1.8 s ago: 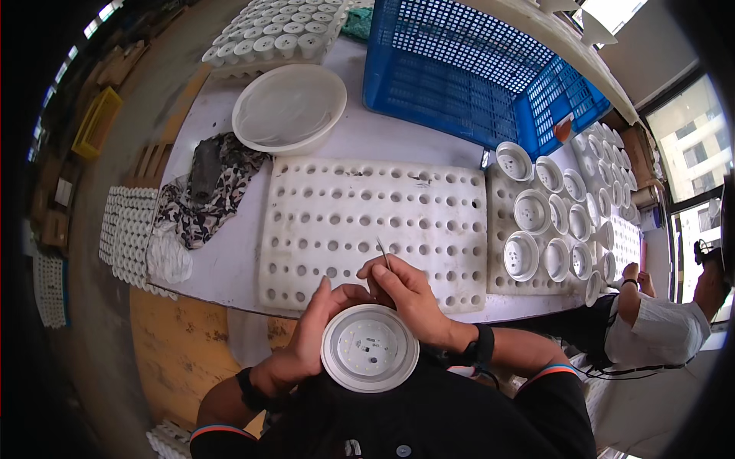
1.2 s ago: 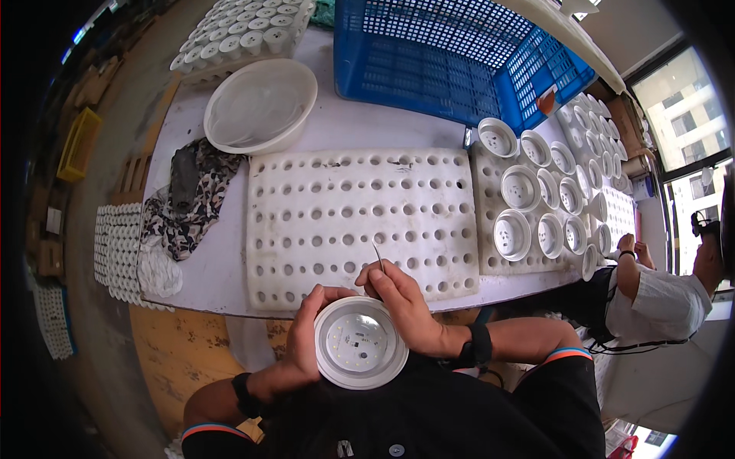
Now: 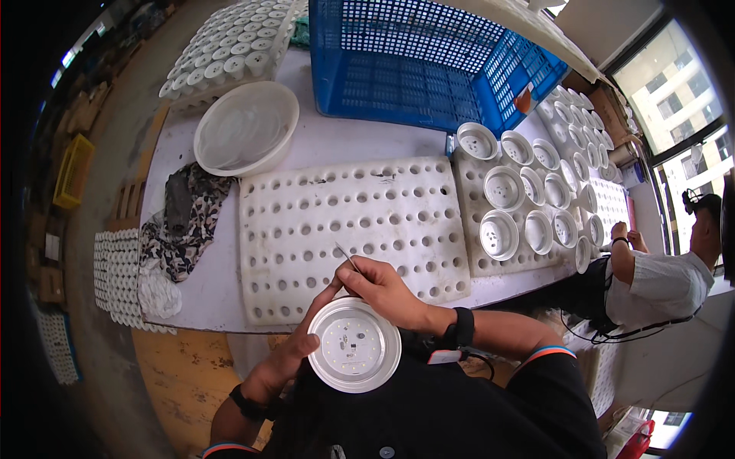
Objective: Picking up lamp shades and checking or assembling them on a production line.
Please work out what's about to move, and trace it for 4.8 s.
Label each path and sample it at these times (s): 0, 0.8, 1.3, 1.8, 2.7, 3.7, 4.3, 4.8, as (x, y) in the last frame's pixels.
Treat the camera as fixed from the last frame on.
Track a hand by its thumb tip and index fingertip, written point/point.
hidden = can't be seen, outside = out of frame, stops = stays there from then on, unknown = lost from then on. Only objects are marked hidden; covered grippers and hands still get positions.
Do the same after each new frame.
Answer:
white lamp housing with LED board: (354, 344) (343, 334) (338, 293) (432, 153) outside outside hidden hidden
thin metal tool: (348, 259) (364, 242) (348, 214) (448, 107) (568, 0) hidden hidden hidden
left hand: (318, 337)/(338, 282) (296, 313)/(322, 281) (321, 289)/(331, 281) (292, 261)/(300, 233) (302, 279)/(307, 271) (346, 419)/(343, 418) (407, 437)/(400, 435) (477, 432)/(476, 429)
right hand: (344, 271)/(337, 285) (354, 257)/(341, 270) (337, 231)/(331, 236) (458, 143)/(441, 118) outside (374, 260)/(357, 253) (359, 222)/(348, 215) (326, 357)/(320, 357)

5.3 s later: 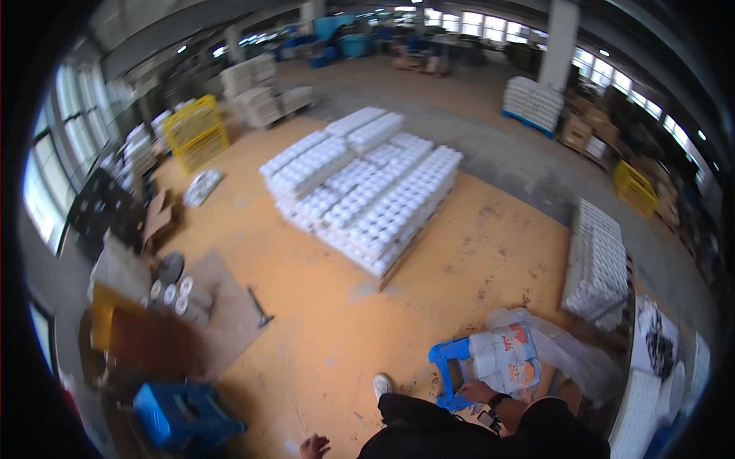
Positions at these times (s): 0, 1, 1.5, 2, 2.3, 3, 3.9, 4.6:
thin metal tool: hidden hidden hidden hidden hidden hidden (231, 148) (226, 179)
left hand: (313, 435)/(321, 437) (339, 347)/(343, 349) (291, 381)/(291, 385) (242, 344)/(245, 346) (228, 292)/(232, 299) (191, 206)/(192, 209) (197, 195)/(199, 197) (191, 215)/(193, 220)
right hand: (459, 395)/(459, 391) outside (466, 415)/(463, 416) (390, 301)/(387, 303) (353, 256)/(352, 260) (276, 190)/(278, 194) (231, 151)/(230, 153) (226, 180)/(228, 181)

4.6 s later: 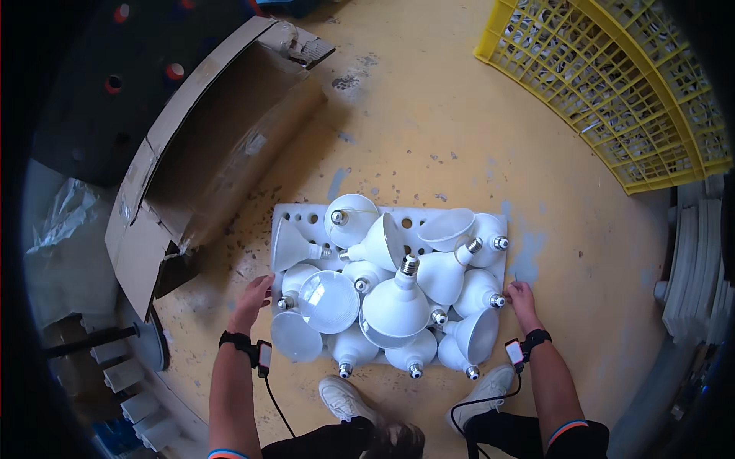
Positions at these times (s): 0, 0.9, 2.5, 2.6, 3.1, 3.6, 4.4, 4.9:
white cone-shaped bulb: (487, 240) (490, 235) hidden hidden (317, 234) (317, 234) (317, 234) hidden

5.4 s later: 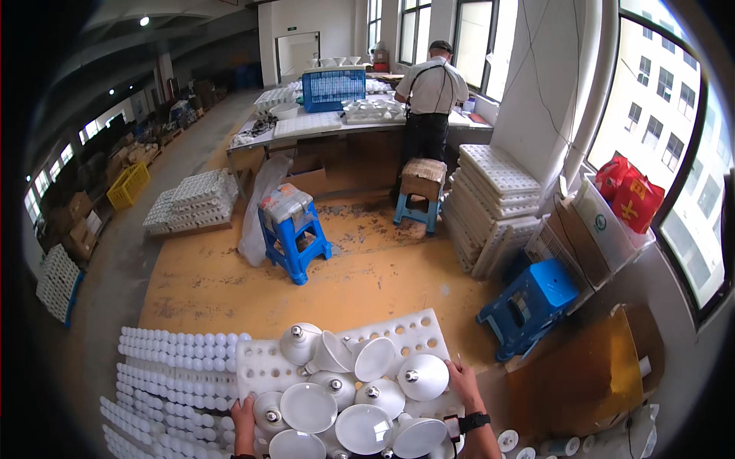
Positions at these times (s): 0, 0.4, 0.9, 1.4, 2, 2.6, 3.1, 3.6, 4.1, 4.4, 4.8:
thin metal tool: (459, 363) (447, 285) (411, 192) (377, 152) (342, 120) (342, 121) (342, 117) (344, 117) (359, 178) (352, 181) hidden
white foam tray piled with bulbs: (347, 387) (355, 315) (345, 237) (329, 190) (305, 152) (304, 152) (306, 149) (309, 120) stops
white cone-shaped bulb: hidden hidden hidden (377, 171) (345, 135) (333, 128) (343, 153) (369, 214) (389, 261) stops
white cone-shaped bulb: (373, 358) (385, 292) (366, 220) (340, 181) (309, 147) (318, 145) (313, 135) (310, 110) (310, 110) (310, 110) hidden
left hand: (249, 397)/(251, 399) (274, 293)/(274, 298) (283, 218)/(281, 228) (283, 175)/(279, 183) (267, 143)/(265, 151) (268, 137)/(267, 142) (259, 145)/(257, 151) (259, 116)/(255, 120) (314, 113)/(317, 112) (316, 118)/(318, 120) (325, 139)/(328, 141)
right hand: (447, 363)/(443, 371) (437, 284)/(434, 292) (404, 192)/(403, 200) (373, 150)/(373, 156) (338, 119)/(339, 124) (338, 120)/(339, 125) (340, 116)/(341, 117) (342, 118)/(341, 117) (354, 177)/(355, 178) (349, 180)/(349, 181) (324, 201)/(323, 204)

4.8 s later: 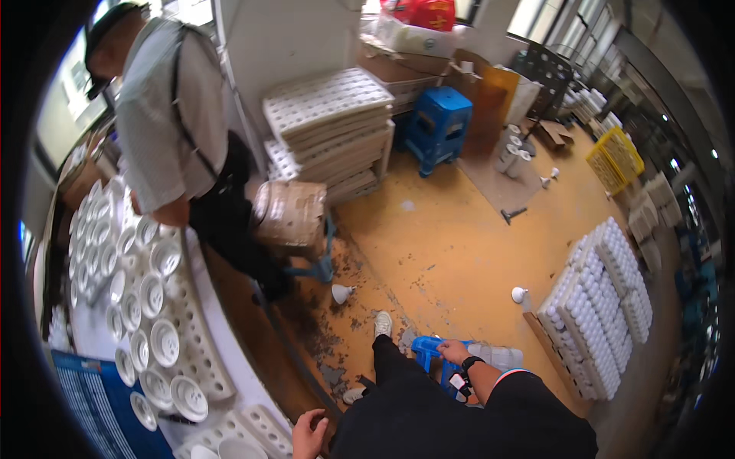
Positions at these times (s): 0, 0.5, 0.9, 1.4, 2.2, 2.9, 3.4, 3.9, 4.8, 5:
white cone-shaped bulb: (555, 173) (555, 173) (555, 173) (555, 173) (555, 173) (555, 173) (555, 173) (559, 177) (587, 158) (599, 153)
white cone-shaped bulb: (546, 182) (546, 182) (546, 182) (546, 182) (546, 182) (546, 182) (546, 182) (543, 193) (583, 161) (594, 155)
left hand: (326, 421)/(321, 413) (325, 312)/(326, 311) (380, 238)/(380, 239) (430, 191)/(429, 192) (513, 190)/(509, 192) (566, 181)/(564, 184) (552, 180)/(549, 181) (540, 193)/(535, 193) (583, 161)/(579, 159) (594, 155)/(589, 153)
right hand: (437, 347)/(436, 349) (473, 326)/(465, 329) (456, 349)/(449, 354) (472, 314)/(468, 319) (577, 261)/(574, 261) (606, 228)/(605, 230) (581, 191)/(581, 195) (558, 183)/(556, 186) (589, 166)/(581, 170) (600, 162)/(592, 163)

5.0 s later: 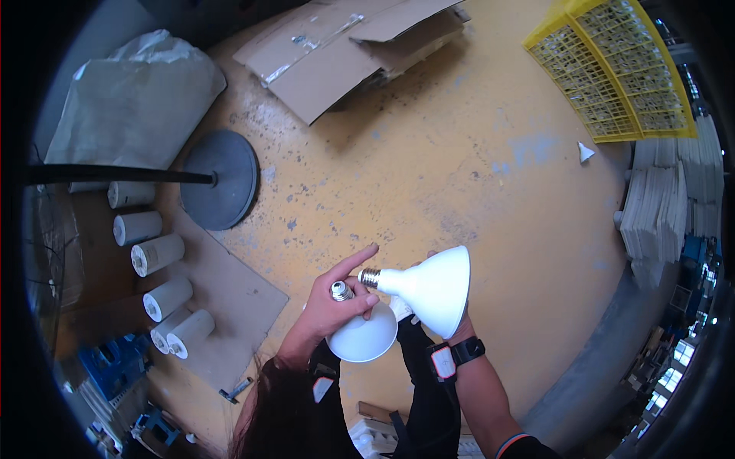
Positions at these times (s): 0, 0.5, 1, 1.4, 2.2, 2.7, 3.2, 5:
white cone-shaped bulb: (585, 151) (585, 151) (585, 151) (585, 151) (585, 148) (666, 126) (641, 175) (176, 446)
white cone-shaped bulb: (431, 288) (644, 259) (658, 199) (651, 158) (599, 148) (669, 157) hidden outside
white cone-shaped bulb: (361, 327) (611, 294) (648, 209) (646, 171) (600, 170) (661, 199) (683, 376) outside
left hand: (376, 301)/(372, 249) (619, 273)/(612, 249) (648, 199)/(641, 190) (637, 160)/(630, 157) (596, 164)/(589, 158) (654, 175)/(647, 169) (689, 370)/(680, 389) outside
right hand: (463, 279)/(424, 256) (606, 256)/(588, 241) (634, 219)/(628, 213) (616, 193)/(610, 196) (583, 149)/(582, 142) (665, 134)/(663, 118) (629, 169)/(627, 158) (174, 452)/(170, 442)

